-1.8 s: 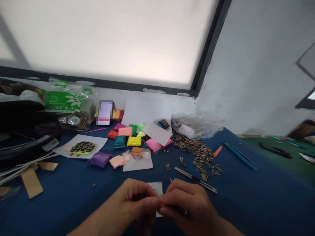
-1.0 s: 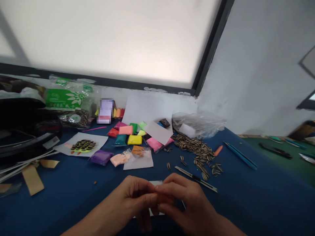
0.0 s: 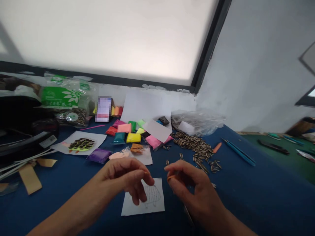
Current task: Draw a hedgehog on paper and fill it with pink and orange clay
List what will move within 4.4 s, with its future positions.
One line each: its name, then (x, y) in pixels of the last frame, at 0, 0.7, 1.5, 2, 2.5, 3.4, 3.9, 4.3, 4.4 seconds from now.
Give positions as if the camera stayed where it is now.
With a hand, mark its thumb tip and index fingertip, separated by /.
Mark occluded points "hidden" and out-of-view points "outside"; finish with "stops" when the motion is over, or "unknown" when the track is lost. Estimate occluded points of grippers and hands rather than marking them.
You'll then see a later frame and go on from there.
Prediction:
orange clay piece: (171, 177) (167, 194) (157, 182) (156, 183) (159, 186) (160, 187) (159, 189) (158, 193) (157, 194)
left hand: (152, 173)/(152, 181) (168, 191)/(159, 206) (162, 183)/(160, 173) (164, 184)/(163, 189) (164, 191)/(162, 181) (170, 188)/(163, 191) (171, 198)/(164, 190) (166, 195)/(160, 179) (167, 197)/(160, 179)
right hand: (168, 180)/(165, 182) (157, 198)/(166, 197) (162, 181)/(159, 182) (160, 187)/(155, 183) (157, 192)/(158, 190) (158, 191)/(164, 197) (156, 193)/(167, 199) (160, 186)/(163, 195) (156, 191)/(163, 201)

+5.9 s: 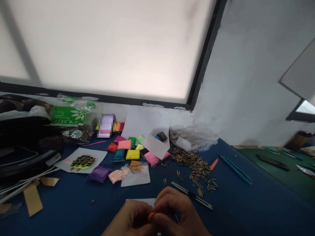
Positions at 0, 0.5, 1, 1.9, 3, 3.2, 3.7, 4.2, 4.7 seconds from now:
orange clay piece: (152, 216) (152, 216) (152, 216) (154, 203) (145, 208) (148, 208) (150, 203) (154, 205) (152, 207)
right hand: (151, 216)/(155, 216) (152, 214)/(156, 218) (153, 211)/(155, 216) (155, 208)/(155, 209) (154, 219)/(142, 206) (155, 221)/(142, 203) (158, 205)/(152, 204) (157, 205)/(156, 212) (158, 202)/(156, 206)

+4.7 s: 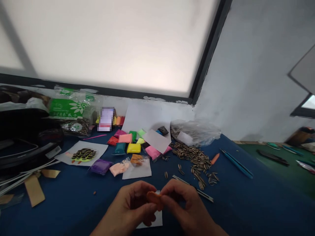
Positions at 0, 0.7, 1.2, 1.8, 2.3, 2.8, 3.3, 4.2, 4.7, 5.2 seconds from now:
orange clay piece: (155, 199) (157, 199) (155, 199) (155, 205) (159, 200) (158, 195) (157, 190) (155, 196) (158, 198) (156, 196)
left hand: (161, 205)/(158, 195) (159, 191)/(157, 203) (163, 210)/(156, 195) (163, 209)/(157, 211) (163, 197)/(159, 203) (161, 190)/(159, 198) (161, 195)/(157, 187) (157, 193)/(155, 199) (161, 198)/(159, 203) (161, 195)/(157, 204)
right hand: (161, 195)/(159, 199) (159, 200)/(155, 194) (156, 198)/(154, 202) (155, 198)/(158, 208) (154, 204)/(158, 206) (158, 194)/(151, 181) (153, 197)/(153, 188) (152, 210)/(160, 198) (149, 217)/(157, 203) (157, 197)/(159, 206)

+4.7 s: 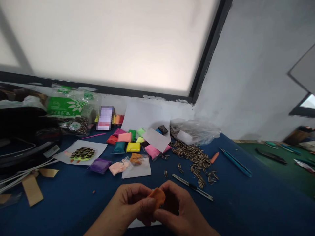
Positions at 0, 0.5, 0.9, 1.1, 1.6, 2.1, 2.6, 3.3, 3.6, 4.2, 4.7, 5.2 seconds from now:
orange clay piece: (157, 197) (155, 195) (155, 198) (154, 200) (155, 202) (152, 204) (152, 205) (154, 204) (154, 207) (154, 204) (158, 205) (154, 198)
left hand: (160, 197)/(158, 203) (161, 195)/(156, 203) (162, 194)/(158, 204) (161, 194)/(157, 207) (162, 194)/(156, 211) (163, 219)/(156, 203) (157, 218)/(153, 214) (157, 215)/(153, 213) (158, 218)/(154, 216) (158, 213)/(154, 215) (161, 192)/(153, 209) unknown
right hand: (148, 217)/(156, 203) (156, 197)/(158, 206) (156, 197)/(157, 209) (152, 207)/(158, 212) (151, 215)/(158, 213) (152, 202)/(158, 207) (152, 203)/(155, 206) (154, 197)/(159, 205) (151, 203)/(155, 210) (151, 207)/(151, 204) (153, 202)/(154, 198) (155, 196)/(158, 198)

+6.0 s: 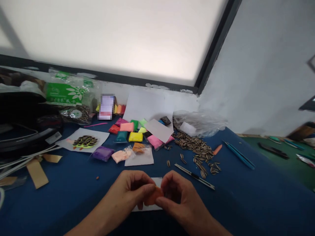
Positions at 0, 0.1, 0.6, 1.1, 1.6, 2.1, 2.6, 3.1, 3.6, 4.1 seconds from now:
left hand: (161, 184)/(155, 194) (160, 182)/(156, 192) (158, 196)/(154, 186) (159, 200)/(156, 183) (163, 198)/(155, 202) (161, 200)/(156, 199) (167, 197)/(164, 201) (166, 193)/(162, 206) (167, 192)/(160, 203) (167, 194)/(160, 203)
right hand: (153, 200)/(161, 193) (153, 196)/(160, 189) (155, 186)/(157, 186) (153, 195)/(157, 198) (155, 188)/(159, 197) (156, 188)/(159, 192) (161, 187)/(155, 184) (161, 194)/(152, 195) (162, 192)/(153, 192) (160, 193)/(154, 194)

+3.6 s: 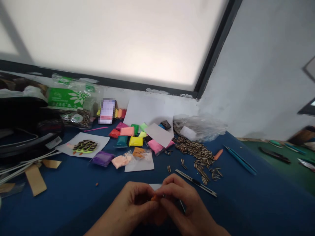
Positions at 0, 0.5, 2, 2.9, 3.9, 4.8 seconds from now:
orange clay piece: (157, 205) (157, 205) (158, 210) (162, 201) (163, 199) (159, 193)
left hand: (168, 200)/(161, 212) (168, 202)/(161, 211) (166, 197)/(160, 206) (165, 193)/(159, 199) (168, 200)/(165, 201) (160, 181)/(160, 183)
right hand: (162, 199)/(154, 199) (161, 200)/(154, 202) (171, 200)/(151, 198) (163, 191)/(161, 200) (161, 189)/(166, 204) (159, 193)/(161, 202)

